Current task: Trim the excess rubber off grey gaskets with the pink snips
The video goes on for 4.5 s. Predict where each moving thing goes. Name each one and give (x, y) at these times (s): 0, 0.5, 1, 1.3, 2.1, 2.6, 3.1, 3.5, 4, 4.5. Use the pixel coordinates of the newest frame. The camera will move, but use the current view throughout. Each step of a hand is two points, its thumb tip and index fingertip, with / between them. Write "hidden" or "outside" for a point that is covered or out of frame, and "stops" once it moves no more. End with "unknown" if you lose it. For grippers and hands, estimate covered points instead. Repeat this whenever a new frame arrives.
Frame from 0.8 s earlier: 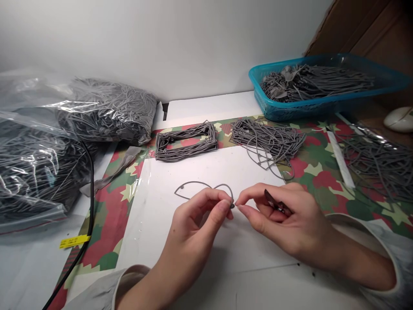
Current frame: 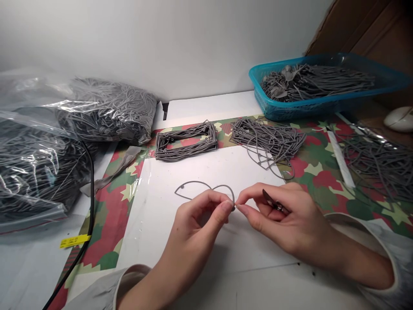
small snips with dark blades: (276, 204) (271, 204) (268, 206) (268, 207) (268, 211) (270, 206) (281, 189) (278, 199) (274, 206) (265, 211)
right hand: (242, 207)/(239, 214) (241, 209)/(241, 221) (239, 211)/(239, 218) (242, 210)/(239, 215) (245, 209)/(242, 213) (250, 196)/(247, 202) (252, 188)/(258, 197) (245, 195)/(250, 204) (241, 206)/(237, 211) (245, 209)/(237, 213)

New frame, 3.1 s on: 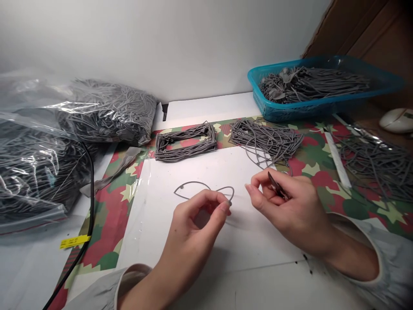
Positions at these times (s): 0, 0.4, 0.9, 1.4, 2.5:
small snips with dark blades: (278, 189) (275, 198) (271, 205) (263, 210) (268, 203)
right hand: (250, 188)/(256, 197) (243, 195)/(248, 204) (239, 205)/(236, 211) (243, 209)/(235, 212) (246, 199)/(246, 203)

